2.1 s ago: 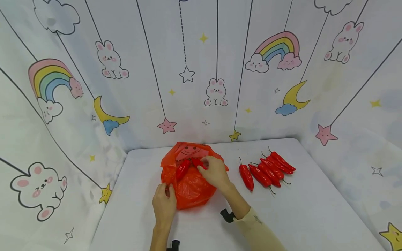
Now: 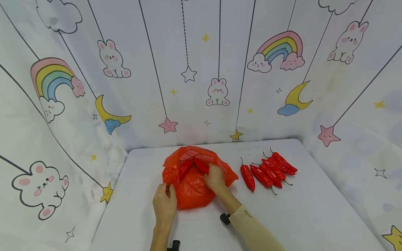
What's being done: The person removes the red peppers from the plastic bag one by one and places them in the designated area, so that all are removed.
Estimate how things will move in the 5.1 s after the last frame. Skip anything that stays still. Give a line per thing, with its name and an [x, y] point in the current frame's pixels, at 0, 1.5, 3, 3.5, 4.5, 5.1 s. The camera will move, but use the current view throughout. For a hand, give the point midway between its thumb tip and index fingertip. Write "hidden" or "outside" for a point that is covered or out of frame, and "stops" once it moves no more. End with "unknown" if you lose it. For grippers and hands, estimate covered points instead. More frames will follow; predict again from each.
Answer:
red chili pepper: [202, 166] [194, 158] [227, 145] [237, 150] [239, 170] [243, 175]
right hand: [208, 170] [199, 163] [231, 155] [241, 160] [243, 179] [247, 182]

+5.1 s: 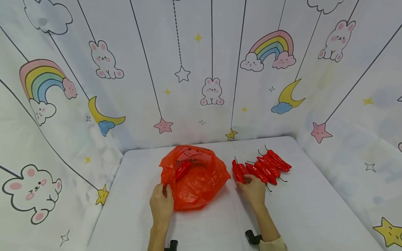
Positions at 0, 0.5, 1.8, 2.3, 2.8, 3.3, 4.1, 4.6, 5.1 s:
right hand: [242, 180] [246, 181] [252, 179] [252, 168] [245, 159] [225, 158] [206, 163] [194, 168] [189, 170]

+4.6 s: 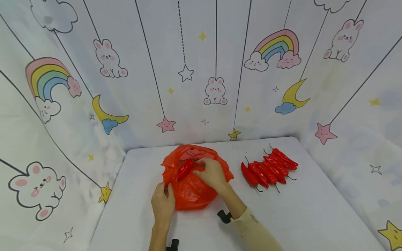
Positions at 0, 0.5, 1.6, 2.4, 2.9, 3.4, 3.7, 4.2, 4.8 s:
red chili pepper: [185, 169] [185, 169] [184, 171] [186, 169] [189, 168] [196, 161] [205, 154] [220, 149] [232, 151]
right hand: [196, 168] [191, 170] [188, 170] [190, 169] [194, 169] [200, 164] [209, 159] [226, 154] [237, 156]

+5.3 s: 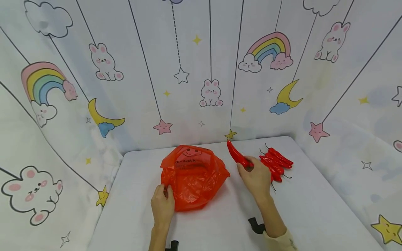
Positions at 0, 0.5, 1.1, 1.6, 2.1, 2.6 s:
red chili pepper: [237, 155] [241, 166] [242, 172] stops
right hand: [243, 161] [246, 172] [247, 179] [248, 181] [251, 181] [253, 179]

